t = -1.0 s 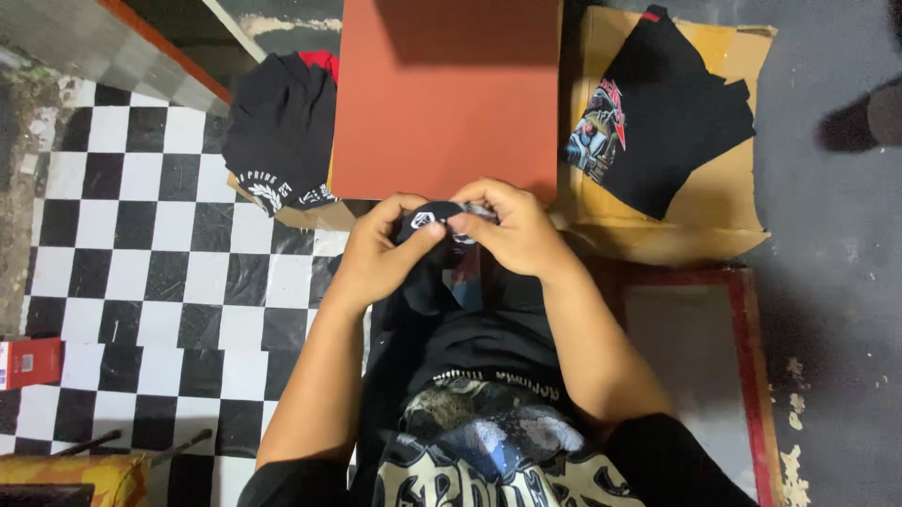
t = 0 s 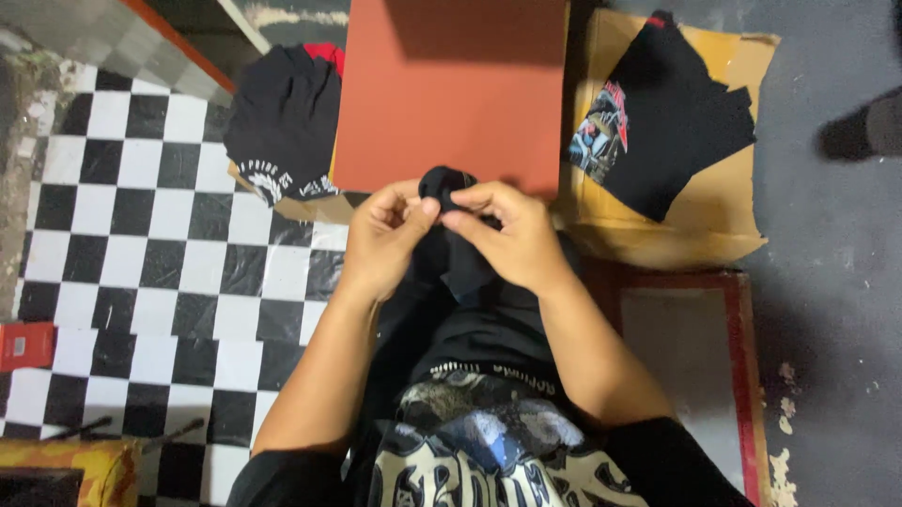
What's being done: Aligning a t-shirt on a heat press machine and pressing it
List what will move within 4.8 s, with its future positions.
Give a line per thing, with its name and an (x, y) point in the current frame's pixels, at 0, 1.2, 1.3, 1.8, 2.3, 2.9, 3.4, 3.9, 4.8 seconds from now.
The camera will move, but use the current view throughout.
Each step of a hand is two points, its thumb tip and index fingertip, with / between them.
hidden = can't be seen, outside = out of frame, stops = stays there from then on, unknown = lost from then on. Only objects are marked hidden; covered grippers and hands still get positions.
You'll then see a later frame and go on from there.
black t-shirt with white logo print: (454, 232) (472, 211) (466, 212) (452, 226) (452, 222) (453, 221) (470, 210) (465, 202) (460, 240)
left hand: (437, 202)/(434, 188) (428, 196)/(433, 201) (414, 182)/(423, 193) (418, 179)/(416, 175) (374, 173)/(389, 173) (432, 178)/(398, 144) (445, 209)/(431, 181) (403, 194)/(409, 191) (440, 219)/(445, 216)
right hand: (449, 218)/(452, 195) (499, 149)/(498, 147) (486, 156)/(495, 152) (455, 220)/(462, 208) (476, 209)/(485, 186) (455, 189)/(452, 189) (491, 169)/(487, 156) (506, 162)/(529, 155) (465, 221)/(464, 203)

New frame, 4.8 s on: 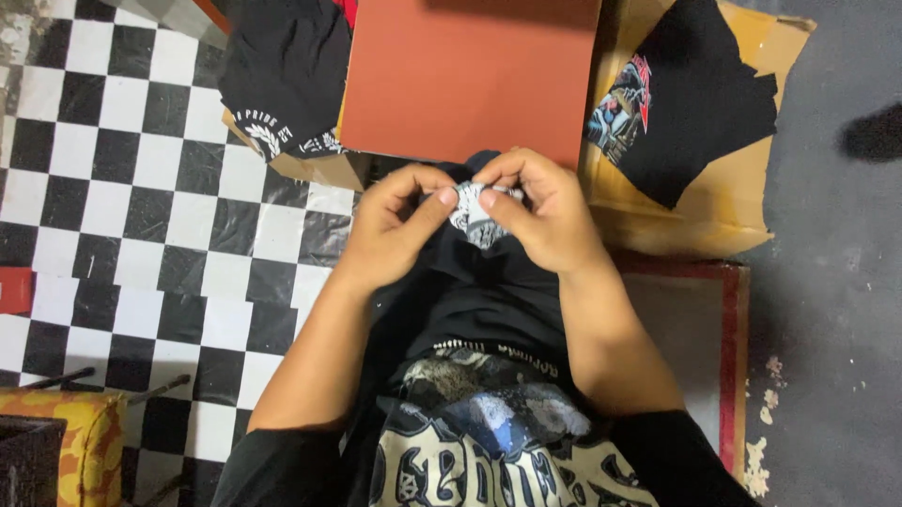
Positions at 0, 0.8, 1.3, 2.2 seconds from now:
left hand: (453, 195)/(457, 192) (468, 194)/(470, 189) (470, 201)/(470, 193) (421, 210)/(406, 198)
right hand: (479, 199)/(480, 179) (483, 196)/(485, 189) (480, 197)/(489, 187) (486, 161)/(485, 158)

